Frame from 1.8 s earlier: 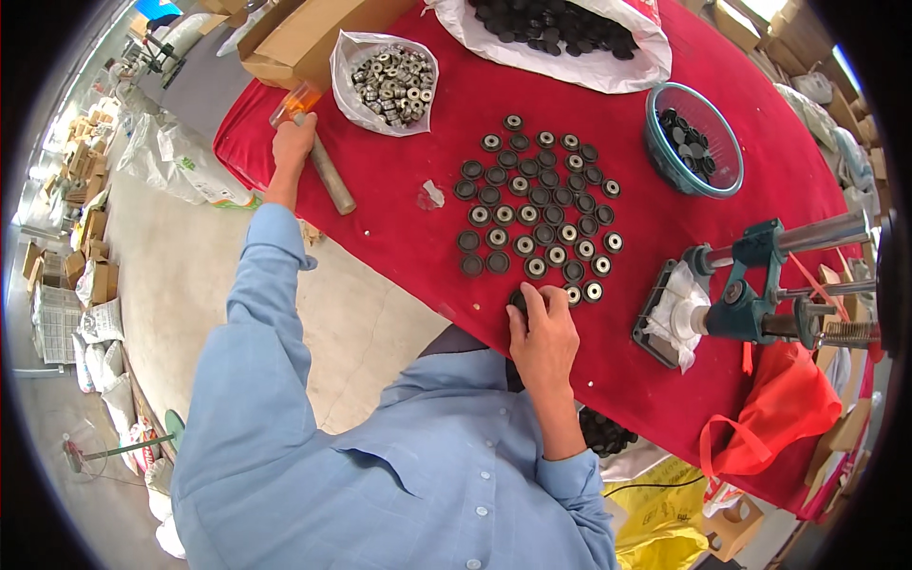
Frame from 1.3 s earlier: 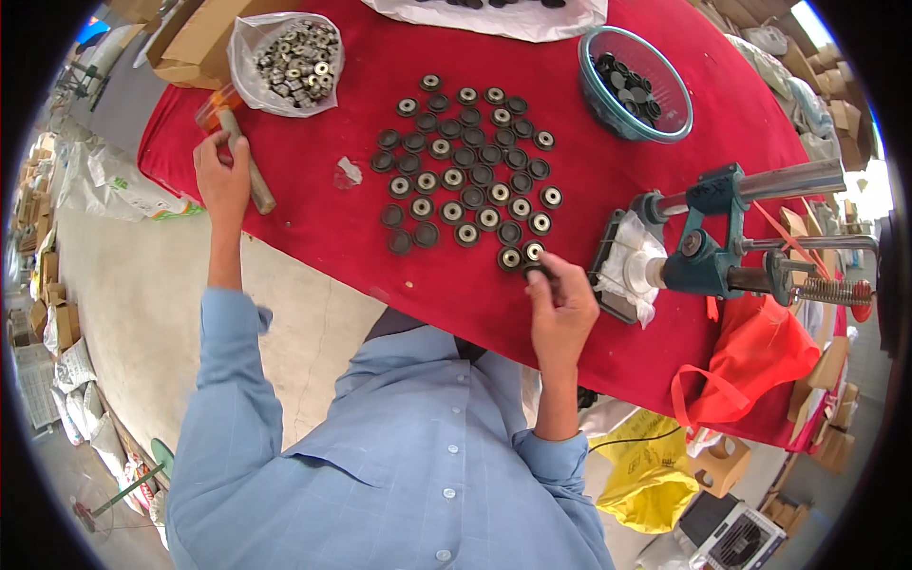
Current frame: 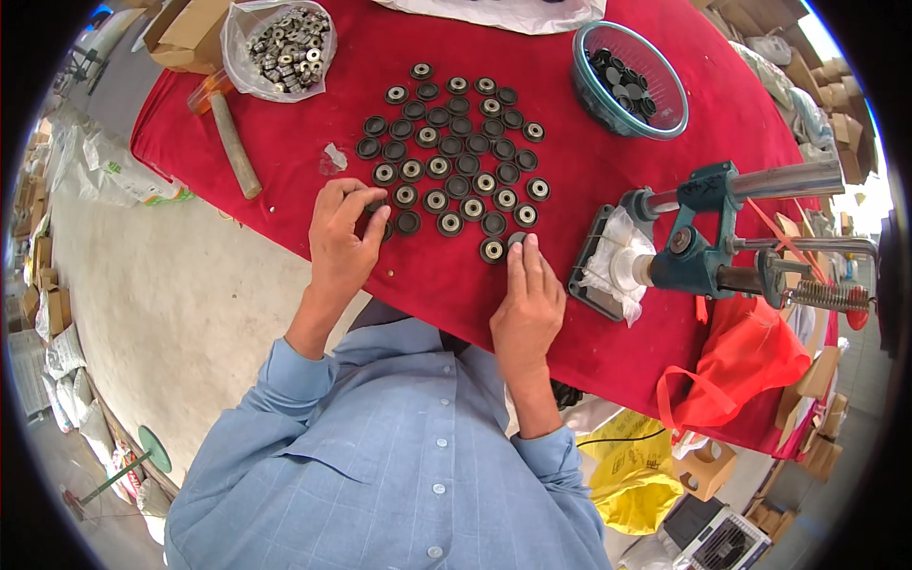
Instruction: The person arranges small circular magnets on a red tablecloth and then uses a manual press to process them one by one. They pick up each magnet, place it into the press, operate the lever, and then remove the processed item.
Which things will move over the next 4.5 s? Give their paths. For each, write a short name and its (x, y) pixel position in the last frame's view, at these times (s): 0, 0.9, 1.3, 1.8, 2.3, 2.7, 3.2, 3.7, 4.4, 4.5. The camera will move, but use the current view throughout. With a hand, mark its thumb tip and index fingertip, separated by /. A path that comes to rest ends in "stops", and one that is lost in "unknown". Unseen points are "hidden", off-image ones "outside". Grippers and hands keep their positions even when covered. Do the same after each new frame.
round black cap: (493, 224) (493, 229) (494, 251) stops
round black cap: (406, 222) (408, 225) (380, 226) (443, 216) (454, 217) (451, 223) stops
round black cap: (382, 229) hidden hidden hidden hidden hidden (380, 230) (384, 232) (435, 196) (435, 195)
round black cap: (507, 172) (507, 172) (507, 172) (507, 172) (507, 172) (507, 172) (505, 173) (507, 196) stops
left hand: (384, 212)/(380, 194) (417, 235)/(407, 213) (392, 232)/(387, 209) (442, 230)/(447, 216) (446, 241)/(457, 227) (431, 254)/(452, 235) (380, 240)/(369, 215) (388, 238)/(377, 220) (433, 210)/(441, 193) (434, 210)/(443, 193)
right hand: (515, 286)/(518, 245) (489, 236)/(502, 217) (501, 268)/(500, 256) (491, 289)/(493, 267) (493, 283)/(493, 262) (522, 210)/(523, 191) (504, 176)/(514, 159) (513, 205)/(514, 191) (506, 232)/(507, 206) (507, 231)/(507, 205)

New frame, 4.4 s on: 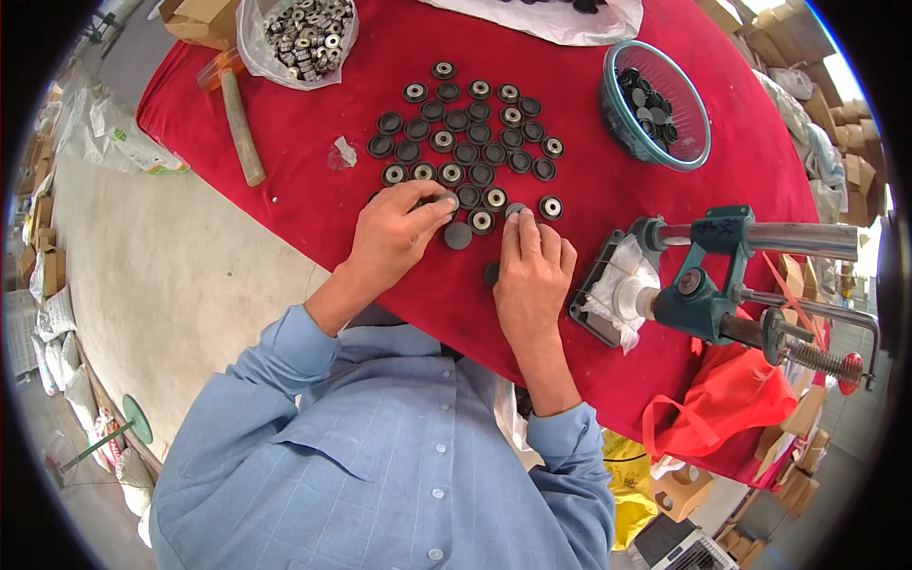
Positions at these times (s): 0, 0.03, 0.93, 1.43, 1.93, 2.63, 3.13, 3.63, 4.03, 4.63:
round black cap: hidden hidden hidden (380, 201) (371, 217) (417, 199) stops
round black cap: (543, 168) (543, 168) (549, 174) (564, 221) (538, 232) stops
round black cap: (467, 195) (467, 195) (467, 195) (467, 195) (467, 195) (467, 195) (467, 195) (468, 199) (468, 202) (482, 218)
round black cap: (482, 174) (482, 174) (482, 174) (482, 174) (482, 174) (482, 174) (484, 176) (568, 186) (553, 203) (551, 205)
left hand: (441, 216)/(451, 200) (443, 216)/(454, 200) (429, 238)/(452, 216) (389, 206)/(388, 185) (385, 222)/(377, 199) (411, 219)/(417, 204) (404, 222)/(416, 208) (465, 210)/(472, 183) (467, 206)/(469, 189) (479, 231)/(494, 217)
right hand: (513, 246)/(517, 219) (514, 245)/(518, 219) (545, 179)/(555, 162) (561, 225)/(567, 212) (542, 266)/(539, 235) (542, 269)/(541, 233) (478, 182)/(494, 166) (563, 195)/(570, 182) (562, 221)/(559, 205) (555, 248)/(554, 210)

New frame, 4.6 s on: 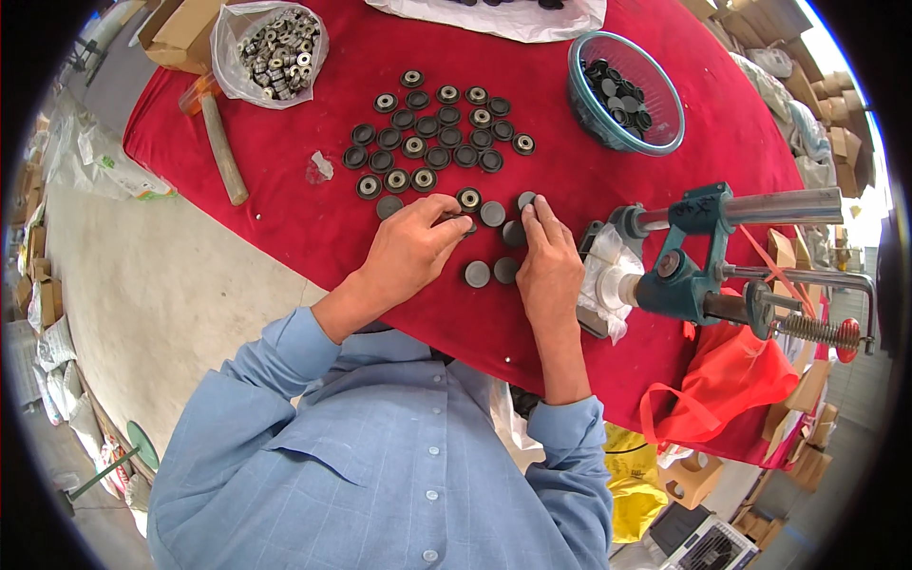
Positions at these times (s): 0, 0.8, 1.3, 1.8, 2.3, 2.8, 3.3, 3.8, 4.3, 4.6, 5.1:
round black cap: (490, 161) (492, 162) (498, 181) (468, 201) (469, 196) (473, 203) hidden hidden hidden hidden hidden
round black cap: (355, 157) (355, 157) (355, 157) (355, 157) (355, 157) (356, 161) (358, 164) (362, 187) stops
round black cap: (437, 158) (437, 158) (437, 158) (437, 158) (437, 158) (437, 158) (437, 158) (448, 161) (425, 177) (425, 182) (426, 185)
left hand: (458, 234)/(471, 219) (451, 249)/(467, 230) (458, 248)/(459, 228) (444, 257)/(465, 233) (451, 262)/(468, 233) (379, 186)/(379, 166) (371, 173)/(362, 146) (373, 206)/(382, 185) (376, 223)/(387, 199) (384, 192)/(376, 174) (404, 173)/(394, 150)
right hand: (536, 245)/(531, 207) (488, 165)/(505, 151) (497, 182)/(504, 168) (478, 204)/(479, 195) (479, 208)/(477, 196) (484, 237)/(478, 211) (457, 175)/(460, 151) (449, 174)/(455, 149) (439, 188)/(438, 174) (443, 206)/(437, 186) (475, 173)/(480, 156)

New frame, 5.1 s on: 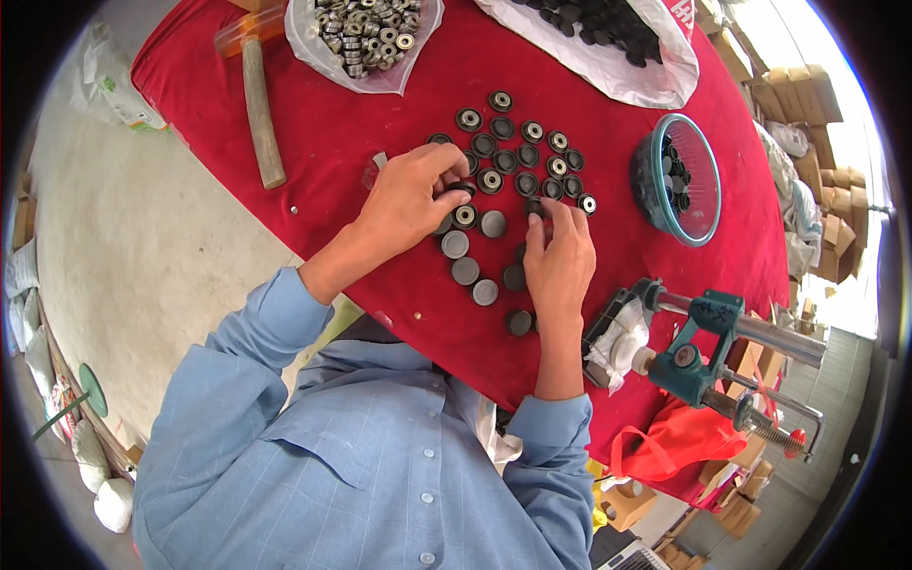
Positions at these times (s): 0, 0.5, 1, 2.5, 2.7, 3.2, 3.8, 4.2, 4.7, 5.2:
round black cap: (460, 190) (465, 213) stops
round black cap: (537, 209) (533, 207) (509, 173) (491, 180) stops
round black cap: (438, 148) (438, 148) (438, 148) (445, 151) (457, 112) (469, 120) (470, 121) (466, 120) (466, 120) hidden
round black cap: hidden hidden hidden (553, 187) (549, 190) (614, 203) (586, 201) (582, 201) hidden hidden
round black cap: hidden hidden hidden (465, 165) (465, 165) (465, 165) (465, 165) (465, 165) (462, 166) (486, 145)
left hand: (468, 201)/(464, 174) (460, 231)/(477, 218) (460, 245)/(472, 225) (435, 153)/(441, 127) (455, 117)/(465, 101) (451, 139)/(468, 126) (454, 144)/(470, 127) (457, 165)/(460, 147) (453, 178)/(456, 155) (478, 148)/(488, 138)
right hand: (535, 219)/(543, 203) (530, 207)/(544, 196) (510, 179)/(515, 163) (549, 190)/(560, 174) (541, 191)/(554, 181) (610, 205)/(619, 199) (589, 208)/(594, 195) (573, 233)/(584, 201) (551, 197)/(563, 184) (550, 183)/(561, 176)

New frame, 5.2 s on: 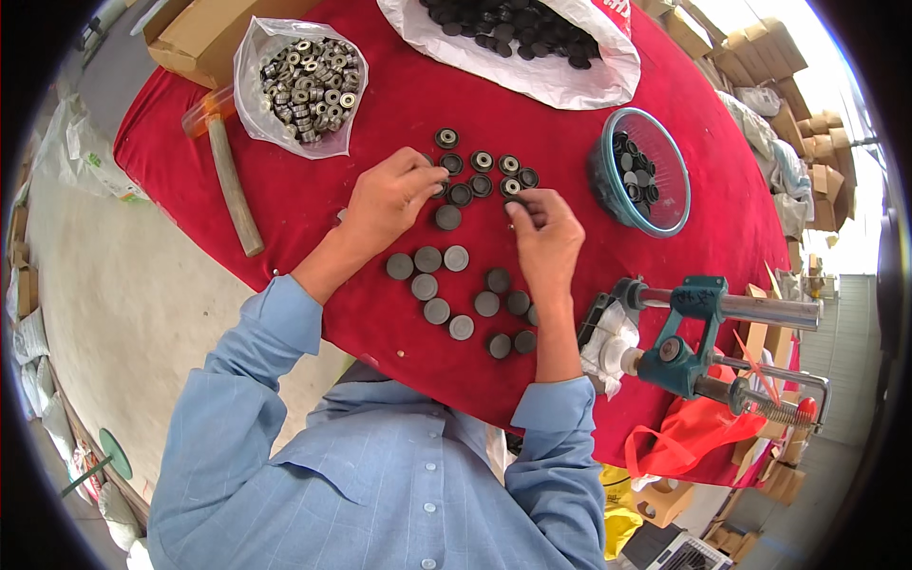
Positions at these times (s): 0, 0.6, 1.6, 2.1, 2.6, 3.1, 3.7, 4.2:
round black cap: (519, 204) (519, 189) (511, 183) (508, 187) (508, 187) (508, 187) (508, 187) hidden
round black cap: (437, 184) (428, 168) (441, 138) (451, 135) (450, 136) (449, 136) (449, 136) hidden
round black cap: (529, 178) (529, 178) (529, 178) (529, 178) (535, 180) (515, 163) (505, 167) (507, 165)
left hand: (433, 187)/(440, 176) (425, 179)/(427, 165) (435, 140)/(440, 128) (439, 149)/(449, 135) (440, 155)/(450, 134) (440, 157)/(449, 132) (433, 192)/(432, 170) (457, 145)/(458, 127)
right hand: (510, 206)/(519, 198) (521, 190)/(525, 181) (516, 208)/(514, 191) (536, 198)/(535, 180) (528, 188)/(536, 171) (520, 162)/(522, 152) (519, 185)/(511, 163) (511, 196)/(510, 160)

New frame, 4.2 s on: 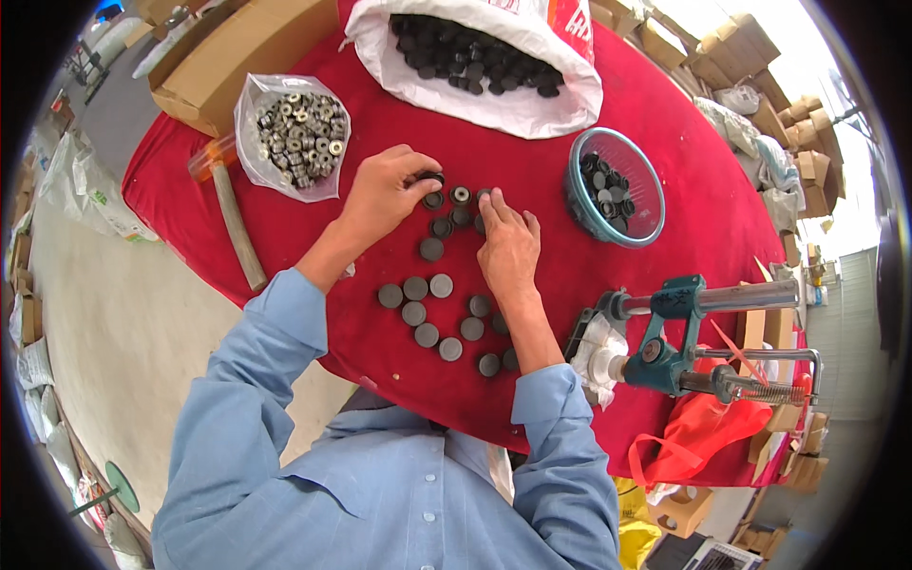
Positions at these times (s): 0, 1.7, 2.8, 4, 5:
round black cap: hidden hidden (452, 201) (417, 200) (406, 181)
round black cap: (440, 227) (440, 227) (440, 227) (440, 227) (423, 236)
left hand: (436, 183)/(436, 166) (442, 209)/(451, 197) (444, 211)/(453, 194) (411, 202)/(418, 184) (406, 194)/(410, 170)
right hand: (492, 226)/(488, 192) (494, 241)/(499, 221) (458, 249)/(466, 234) (460, 244)/(462, 225) (431, 246)/(427, 224)

